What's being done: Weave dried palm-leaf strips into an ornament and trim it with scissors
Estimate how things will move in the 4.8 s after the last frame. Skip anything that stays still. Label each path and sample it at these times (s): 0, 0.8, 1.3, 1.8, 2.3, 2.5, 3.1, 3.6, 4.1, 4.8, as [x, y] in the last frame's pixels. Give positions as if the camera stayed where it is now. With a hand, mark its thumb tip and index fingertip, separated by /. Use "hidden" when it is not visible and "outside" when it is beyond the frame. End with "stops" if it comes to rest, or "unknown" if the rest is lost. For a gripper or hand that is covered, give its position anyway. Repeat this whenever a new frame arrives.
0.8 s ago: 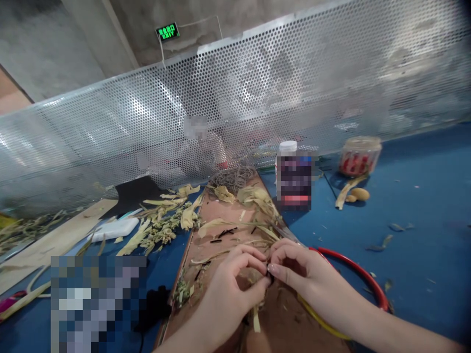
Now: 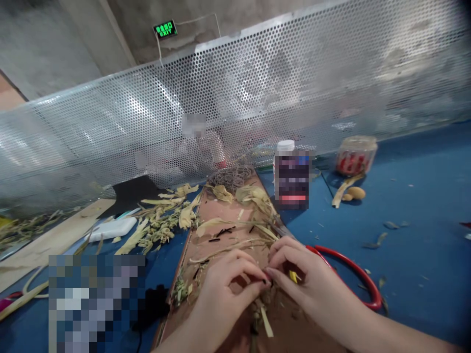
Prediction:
woven palm-leaf ornament: [260, 302] [269, 295] [269, 298] [264, 274] [259, 263] [261, 260] [262, 263] [247, 276] [254, 284] [261, 289]
short black cord: [266, 279] [266, 277] [267, 280] [264, 258] [257, 250] [257, 249] [252, 261] [232, 274] [241, 284] [245, 295]
left hand: [267, 283]/[267, 285] [260, 280]/[255, 285] [261, 280]/[258, 283] [250, 262]/[250, 268] [235, 247]/[237, 251] [233, 245]/[233, 249] [233, 250]/[224, 260] [234, 247]/[227, 255] [241, 255]/[237, 262] [246, 264]/[238, 273]
right hand: [270, 269]/[274, 280] [272, 278]/[279, 285] [274, 286]/[282, 289] [272, 263]/[280, 271] [275, 254]/[282, 263] [278, 251]/[283, 259] [285, 255]/[291, 265] [288, 297]/[267, 271] [236, 321]/[234, 325] [225, 322]/[238, 344]

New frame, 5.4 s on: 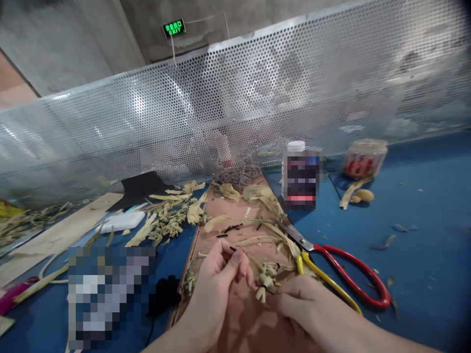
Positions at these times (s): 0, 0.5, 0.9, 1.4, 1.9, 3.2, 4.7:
woven palm-leaf ornament: [268, 277] [269, 281] [271, 280] [271, 286] [271, 292] [270, 288] [275, 287]
short black cord: [261, 286] [267, 294] [271, 293] [268, 299] stops
left hand: [244, 249]/[240, 263] [262, 268]/[257, 277] [271, 279]/[272, 283] [270, 282]/[267, 286] [272, 285]/[275, 291] [277, 285]/[271, 289] [275, 284]/[269, 286]

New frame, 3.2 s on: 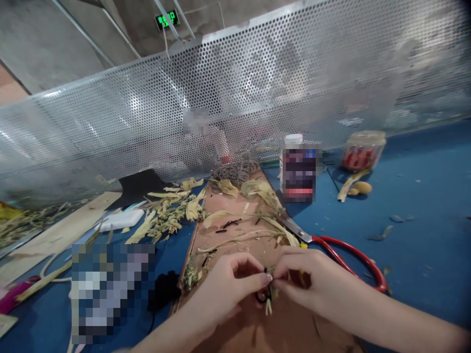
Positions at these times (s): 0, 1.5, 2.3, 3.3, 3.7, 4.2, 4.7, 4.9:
woven palm-leaf ornament: [269, 280] [273, 279] [274, 279] [277, 278] [282, 287] [289, 287] [291, 282] [288, 281]
short black cord: [266, 291] [266, 291] [270, 290] [272, 289] [279, 299] [293, 307] [298, 303] [298, 301]
left hand: [275, 277]/[269, 281] [272, 276]/[267, 278] [273, 279]/[270, 279] [272, 278]/[270, 280] [276, 287]/[274, 290] [281, 301]/[283, 302] stops
right hand: [280, 281]/[278, 292] [283, 307]/[277, 308] [278, 280]/[270, 281] [294, 286]/[287, 297] unknown

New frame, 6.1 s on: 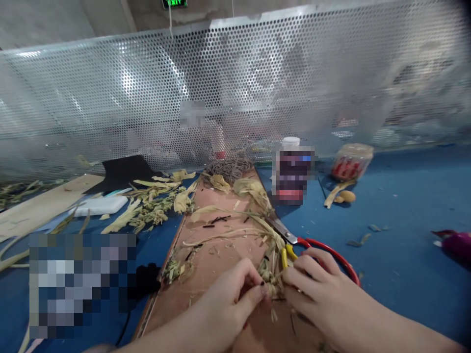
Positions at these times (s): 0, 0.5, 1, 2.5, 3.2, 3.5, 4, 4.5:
woven palm-leaf ornament: [273, 283] [271, 275] [266, 270] [262, 263] [262, 262] [264, 264] [268, 265] [267, 268]
short black cord: [270, 294] [272, 290] [266, 283] [265, 267] [263, 267] [264, 271] [268, 274] [268, 277]
left hand: [268, 286]/[267, 297] [269, 279]/[267, 287] [269, 286]/[275, 292] [263, 273]/[265, 263] [258, 273]/[265, 274] [261, 275]/[263, 275] [268, 279]/[266, 279] [271, 285]/[266, 281]
right hand: [288, 300]/[290, 302] [289, 286]/[287, 297] [268, 272]/[265, 282] [272, 264]/[274, 278] [269, 264]/[273, 279] [272, 266]/[276, 278] [273, 268]/[279, 282] [276, 275]/[282, 284]

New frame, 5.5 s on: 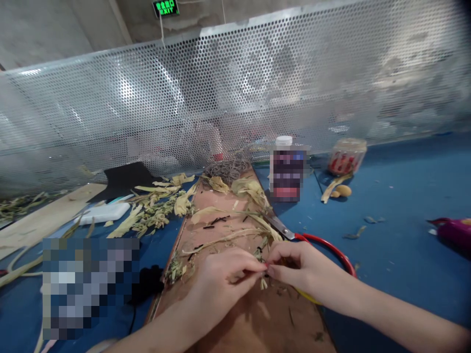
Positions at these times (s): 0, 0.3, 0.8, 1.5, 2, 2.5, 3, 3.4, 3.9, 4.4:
short black cord: [265, 271] [263, 272] [261, 273] [261, 272] [261, 274] [262, 275] [260, 276] [261, 278] [257, 280] [256, 280]
left hand: [262, 274]/[270, 274] [259, 269]/[265, 268] [261, 265]/[263, 269] [257, 255]/[257, 266] [266, 283]/[259, 268] [255, 275]/[258, 274] [247, 276]/[252, 277] [241, 280]/[249, 282] [244, 281]/[252, 283] [249, 268]/[249, 277]
right hand: [270, 269]/[268, 277] [271, 267]/[271, 277] [272, 268]/[275, 279] [268, 268]/[273, 278] [267, 269]/[272, 278] [273, 268]/[275, 278] [280, 268]/[282, 281] [282, 270]/[285, 282] [264, 278]/[267, 277] [268, 267]/[270, 276]

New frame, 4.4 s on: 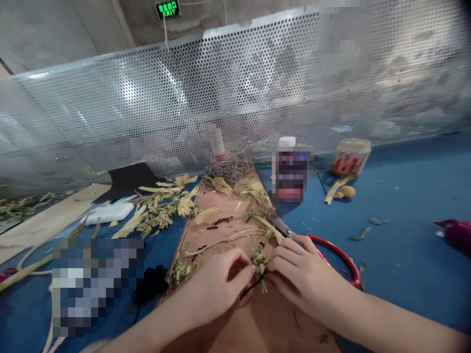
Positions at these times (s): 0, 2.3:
left hand: [252, 269]/[252, 277] [265, 284]/[260, 275]
right hand: [271, 267]/[273, 276] [278, 277]/[284, 286]

